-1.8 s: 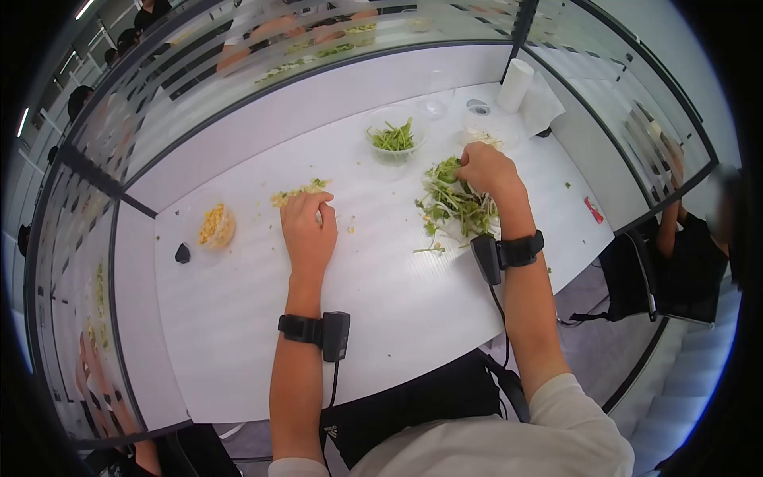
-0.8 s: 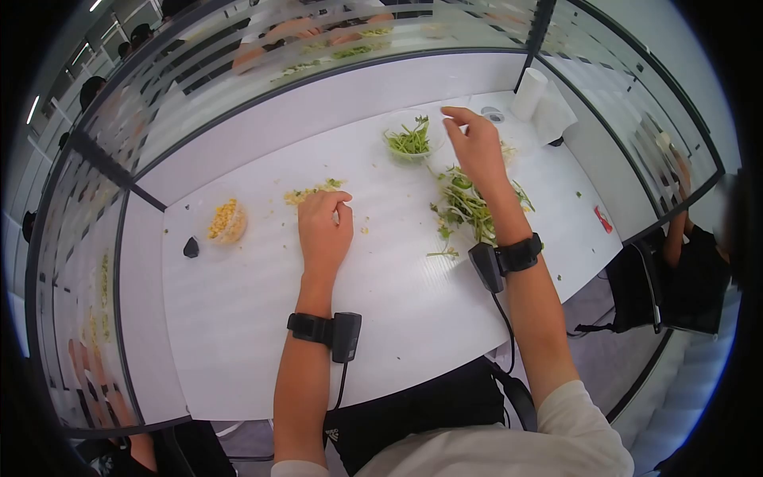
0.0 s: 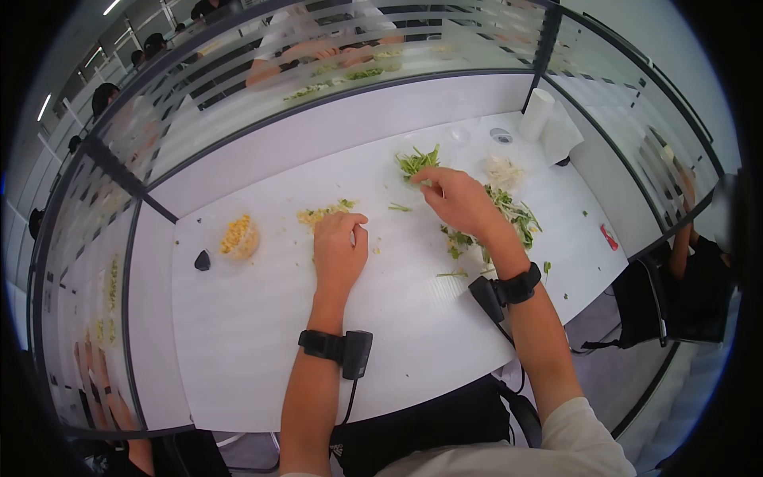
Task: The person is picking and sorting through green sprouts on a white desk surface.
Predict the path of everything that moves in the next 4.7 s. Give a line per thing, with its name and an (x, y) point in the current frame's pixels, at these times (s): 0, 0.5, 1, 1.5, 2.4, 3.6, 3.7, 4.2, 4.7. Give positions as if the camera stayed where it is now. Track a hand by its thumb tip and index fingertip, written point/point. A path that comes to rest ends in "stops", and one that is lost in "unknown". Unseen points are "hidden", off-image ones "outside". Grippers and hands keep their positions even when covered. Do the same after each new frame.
leafy green sprout: hidden hidden hidden hidden hidden (456, 194) (455, 192) (464, 158) hidden
right hand: (427, 189)/(421, 181) (439, 175)/(438, 152) (425, 185)/(427, 172) (406, 211)/(407, 210) (441, 198)/(453, 193) (460, 199)/(469, 194) (461, 196)/(468, 192) (466, 152)/(466, 161) (471, 172)/(477, 169)

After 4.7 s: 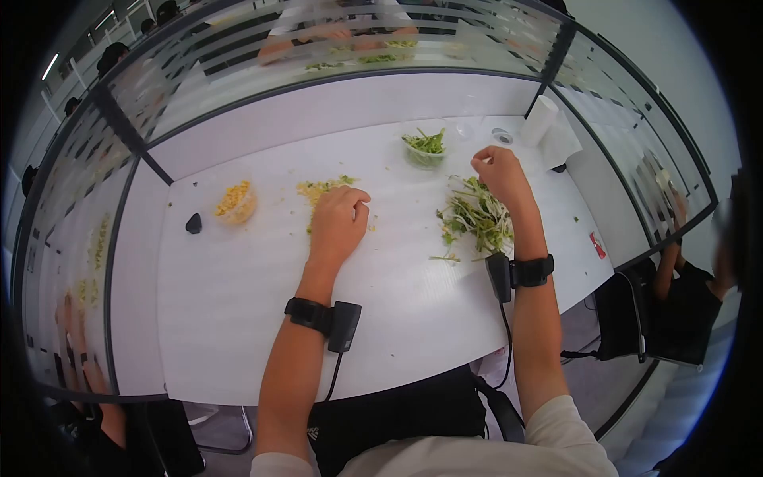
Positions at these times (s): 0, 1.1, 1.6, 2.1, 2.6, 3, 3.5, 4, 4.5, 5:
leafy green sprout: hidden (472, 151) (453, 139) (442, 142) (442, 142) (442, 142) (442, 142) hidden hidden hidden
sprout with long dark leaf: hidden hidden hidden hidden hidden (479, 189) (480, 177) (454, 123) (448, 139) (448, 139)
right hand: (471, 164)/(478, 162) (483, 159)/(486, 160) (466, 130)/(460, 123) (480, 159)/(477, 158) (482, 190)/(492, 192) (481, 190)/(487, 190) (484, 161)/(485, 167) (465, 112)/(460, 115) (480, 153)/(478, 157) (468, 186)/(470, 181)

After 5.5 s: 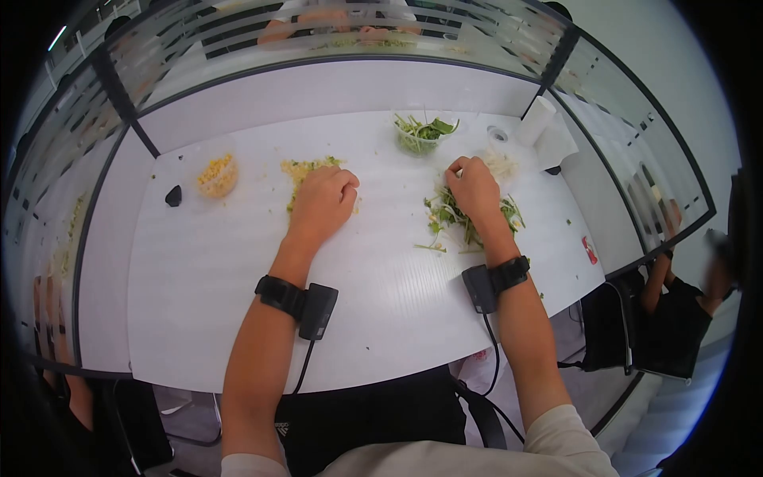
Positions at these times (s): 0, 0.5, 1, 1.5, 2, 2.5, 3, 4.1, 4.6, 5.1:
white bean sprout: (454, 175) (488, 133) (497, 152) hidden hidden hidden hidden hidden hidden hidden
white bean sprout: hidden hidden hidden hidden (468, 177) (477, 150) hidden hidden hidden hidden
thin pale sprout: hidden hidden hidden hidden hidden hidden hidden hidden (456, 180) (459, 153)
right hand: (450, 173)/(454, 173) (488, 137)/(492, 136) (497, 153)/(501, 153) (481, 149)/(486, 143) (468, 178)/(473, 177) (474, 153)/(477, 154) (498, 140)/(498, 130) (460, 180)/(465, 182) (459, 182)/(465, 183) (462, 157)/(466, 158)

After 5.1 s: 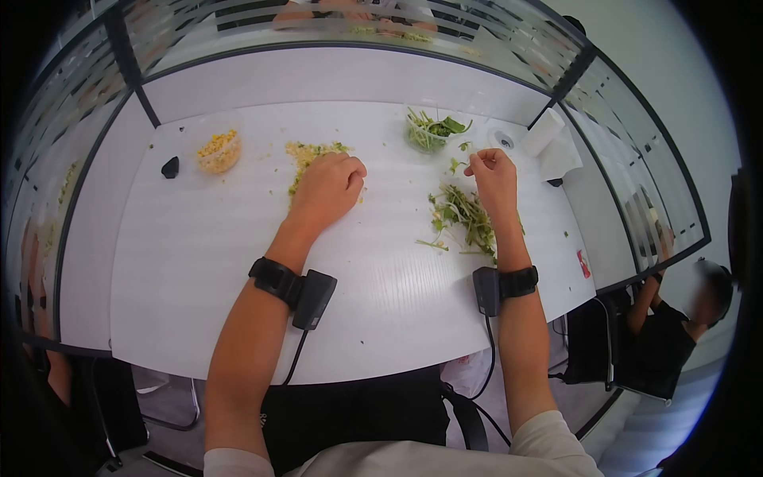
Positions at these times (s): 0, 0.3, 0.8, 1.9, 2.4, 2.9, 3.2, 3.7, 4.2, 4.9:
pile of mixed green and white sprouts: (465, 216) (465, 216) (465, 216) (465, 216) (465, 216) (465, 216) (465, 216) (465, 216) (468, 217) (392, 207)
thin pale sprout: (469, 154) (466, 162) (478, 168) hidden hidden hidden hidden hidden hidden hidden
right hand: (472, 158)/(475, 159) (474, 158)/(472, 156) (480, 158)/(478, 147) (506, 154)/(522, 147) (480, 143)/(489, 125) (539, 181)/(534, 175) (551, 188)/(554, 188) (542, 184)/(531, 184) (513, 191)/(500, 184) (514, 242)/(526, 234)

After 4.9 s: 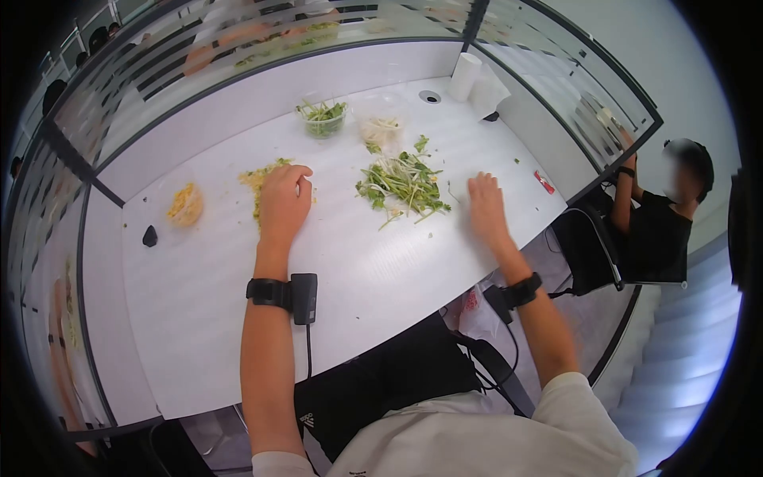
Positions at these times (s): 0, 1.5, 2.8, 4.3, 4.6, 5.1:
left hand: (300, 178)/(306, 175) (270, 171)/(280, 166) (281, 190)/(291, 180) (292, 193)/(299, 182) stops
right hand: (466, 186)/(477, 174) (382, 150)/(378, 145) (386, 129)/(384, 139) (376, 127)/(375, 120) (388, 133)/(380, 118) (366, 159)/(361, 159)

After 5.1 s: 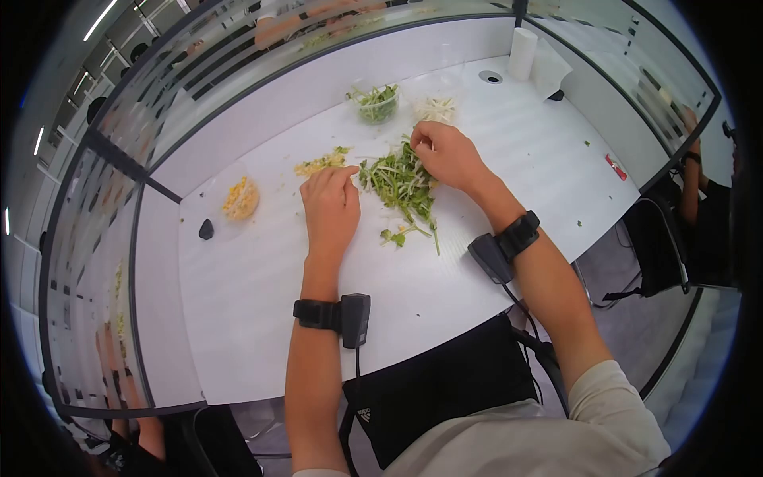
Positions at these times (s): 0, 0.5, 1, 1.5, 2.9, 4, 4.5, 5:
white bean sprout: hidden (417, 157) (420, 137) (450, 83) hidden hidden hidden hidden
right hand: (425, 144)/(420, 144) (430, 166)/(422, 162) (423, 143)/(427, 143) (448, 98)/(451, 98) (430, 113)/(432, 110) (420, 174)/(424, 167) (430, 148)/(429, 147) (428, 158)/(418, 146)

